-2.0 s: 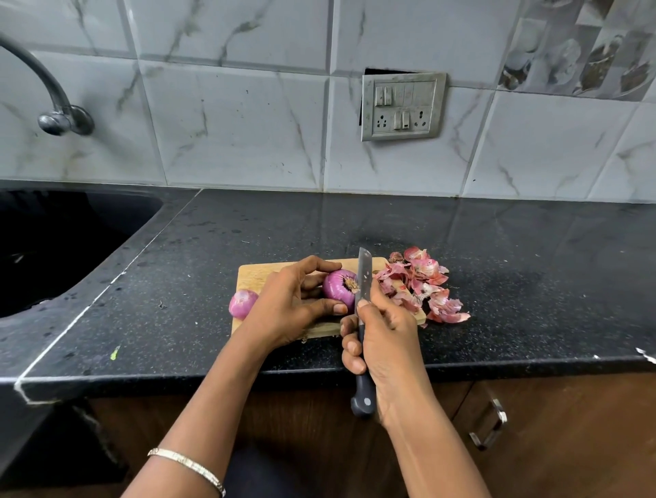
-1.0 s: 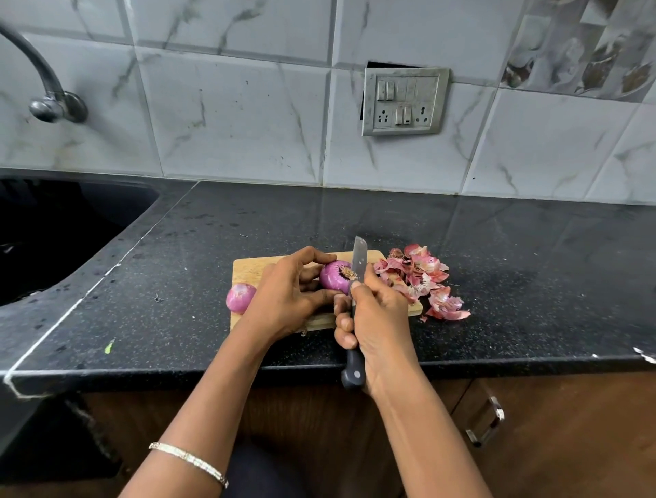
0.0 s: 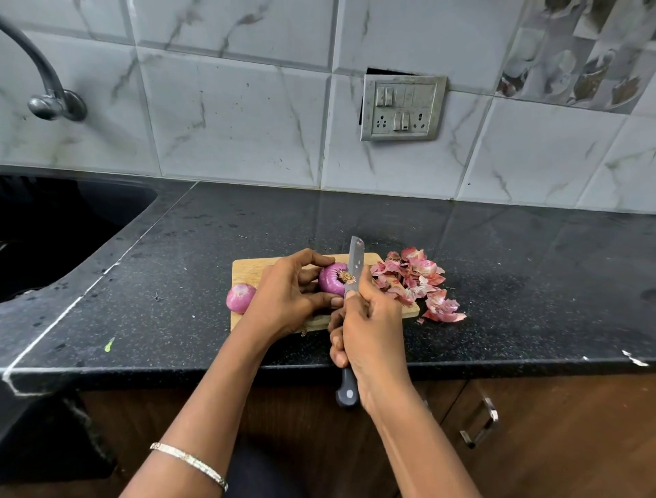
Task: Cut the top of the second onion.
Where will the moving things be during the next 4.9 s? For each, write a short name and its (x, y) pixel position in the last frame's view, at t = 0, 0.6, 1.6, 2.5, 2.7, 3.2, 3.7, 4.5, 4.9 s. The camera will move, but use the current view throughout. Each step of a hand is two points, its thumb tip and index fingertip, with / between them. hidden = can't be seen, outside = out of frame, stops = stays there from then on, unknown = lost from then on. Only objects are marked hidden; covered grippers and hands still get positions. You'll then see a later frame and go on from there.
black-handled knife: (352, 320) (351, 327) (376, 328) (380, 321) (382, 314) (379, 320) (371, 321) (382, 315) (387, 321)
left hand: (338, 303)/(331, 267) (342, 299)/(335, 262) (345, 305)/(340, 263) (337, 296)/(333, 262) (342, 289)/(341, 251) (354, 297)/(342, 250) (341, 296)/(337, 258) (336, 282)/(335, 248) (361, 298)/(343, 253)
right hand: (351, 292)/(350, 258) (352, 298)/(345, 270) (365, 299)/(368, 260) (371, 295)/(372, 258) (368, 286)/(364, 252) (367, 294)/(362, 259) (362, 295)/(359, 258) (370, 288)/(367, 254) (371, 294)/(363, 259)

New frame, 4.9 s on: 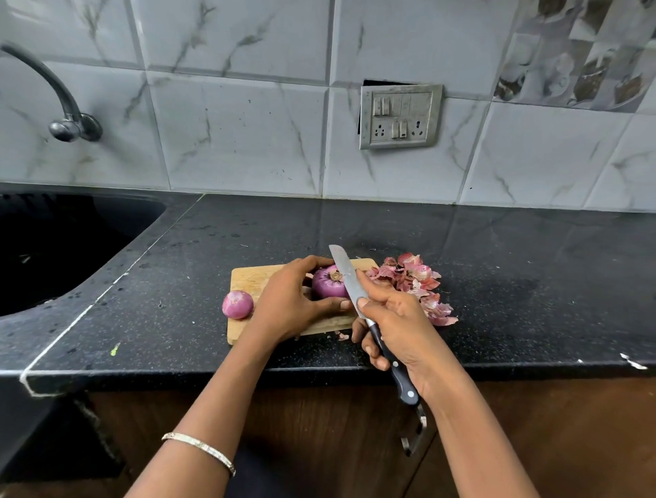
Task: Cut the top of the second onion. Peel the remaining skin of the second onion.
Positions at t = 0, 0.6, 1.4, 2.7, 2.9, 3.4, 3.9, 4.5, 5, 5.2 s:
black-handled knife: (373, 324) (366, 320) (345, 313) (462, 287) (458, 290) (467, 304) stops
left hand: (352, 303)/(336, 260) (340, 303)/(325, 268) (335, 303)/(329, 270) (340, 308)/(330, 269) (340, 307)/(329, 269) (338, 308)/(327, 271) (339, 307)/(327, 272) (335, 309)/(324, 274) (340, 311)/(325, 274) (340, 311)/(324, 275)
right hand: (361, 299)/(353, 265) (357, 294)/(352, 260) (344, 291)/(343, 257) (454, 286)/(465, 283) (448, 284)/(458, 285) (337, 273)/(336, 264) (349, 269)/(340, 261) (335, 281)/(338, 264) (336, 272)/(334, 266) (335, 271)/(335, 266)

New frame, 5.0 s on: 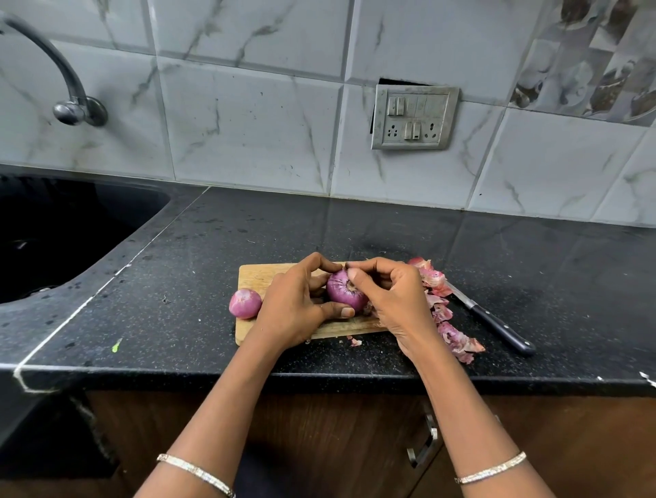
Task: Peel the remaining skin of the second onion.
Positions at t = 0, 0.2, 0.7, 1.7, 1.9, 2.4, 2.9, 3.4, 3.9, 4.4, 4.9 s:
left hand: (352, 314)/(338, 276) (353, 315)/(337, 276) (358, 321)/(338, 277) (344, 318)/(338, 276) (342, 311)/(335, 270) (343, 311)/(338, 269) (344, 311)/(338, 269) (339, 296)/(336, 267) (369, 305)/(345, 263) (353, 314)/(341, 266) (353, 316)/(346, 275)
right hand: (350, 274)/(348, 268) (348, 273)/(348, 268) (338, 275)/(345, 272) (365, 265)/(347, 265) (347, 278)/(346, 261) (344, 285)/(348, 260) (344, 290)/(351, 258) (372, 295)/(359, 258) (364, 286)/(362, 279) (399, 270)/(387, 253) (350, 274)/(340, 265)

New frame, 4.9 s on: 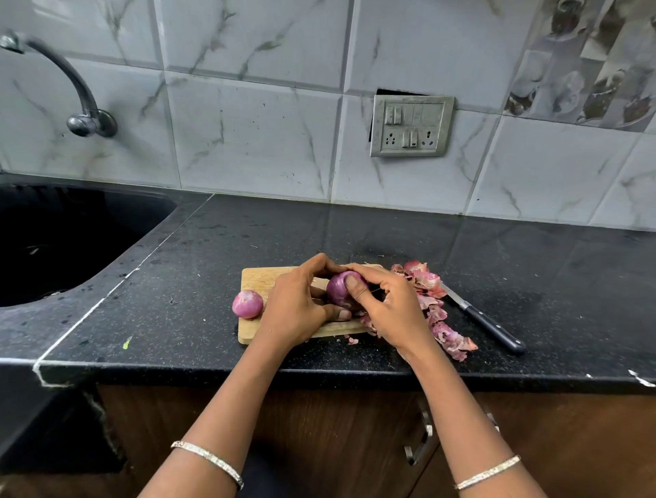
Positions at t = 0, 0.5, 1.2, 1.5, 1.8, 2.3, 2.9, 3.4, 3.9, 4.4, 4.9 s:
left hand: (350, 317)/(343, 277) (342, 319)/(336, 279) (341, 320)/(329, 279) (342, 321)/(329, 280) (341, 322)/(328, 281) (341, 321)/(330, 281) (343, 306)/(332, 266) (344, 311)/(330, 279) (336, 306)/(327, 275) (335, 310)/(327, 282) (358, 316)/(340, 279)
right hand: (347, 276)/(338, 268) (361, 274)/(343, 269) (352, 272)/(340, 266) (346, 277)/(338, 268) (344, 266)/(345, 283) (350, 262)/(345, 280) (341, 271)/(334, 265) (358, 261)/(338, 267) (343, 279)/(339, 261) (329, 279)/(339, 275) (335, 282)/(341, 277)

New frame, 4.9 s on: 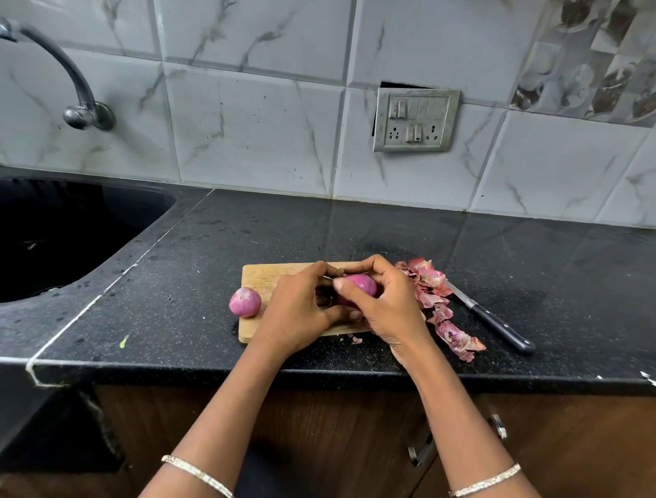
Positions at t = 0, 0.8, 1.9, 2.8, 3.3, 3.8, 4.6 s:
large red onion: (357, 291) (351, 291) (347, 292) (340, 289) (336, 284) stops
black-handled knife: (485, 312) (485, 312) (485, 312) (494, 285) (388, 316) (383, 317) (375, 312)
left hand: (362, 315)/(343, 276) (363, 313)/(348, 271) (361, 313)/(342, 271) (349, 308)/(342, 264) (347, 298)/(337, 261) (347, 294)/(344, 260) (351, 296)/(345, 260)
right hand: (339, 279)/(345, 275) (350, 287)/(353, 262) (369, 272)/(359, 269) (486, 301)/(495, 287) (380, 307)/(378, 270) (375, 311)/(373, 273) (366, 315)/(363, 283)

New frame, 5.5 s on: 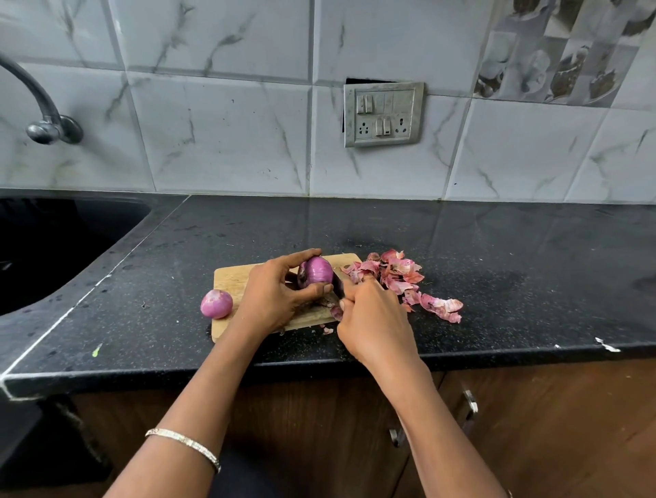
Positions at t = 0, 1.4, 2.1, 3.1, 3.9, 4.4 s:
large red onion: (316, 273) (306, 276) (304, 276) (301, 269) (297, 274) (303, 276)
black-handled knife: (352, 303) (348, 300) (463, 284) (449, 289) stops
left hand: (331, 288)/(323, 248) (317, 292)/(309, 257) (312, 300)/(312, 256) (298, 273)/(303, 249) (322, 295)/(300, 252) (313, 296)/(308, 257)
right hand: (344, 305)/(340, 300) (342, 295)/(335, 283) (459, 285)/(465, 277) (328, 270)/(322, 260) (317, 271)/(323, 274) (324, 272)/(321, 279)

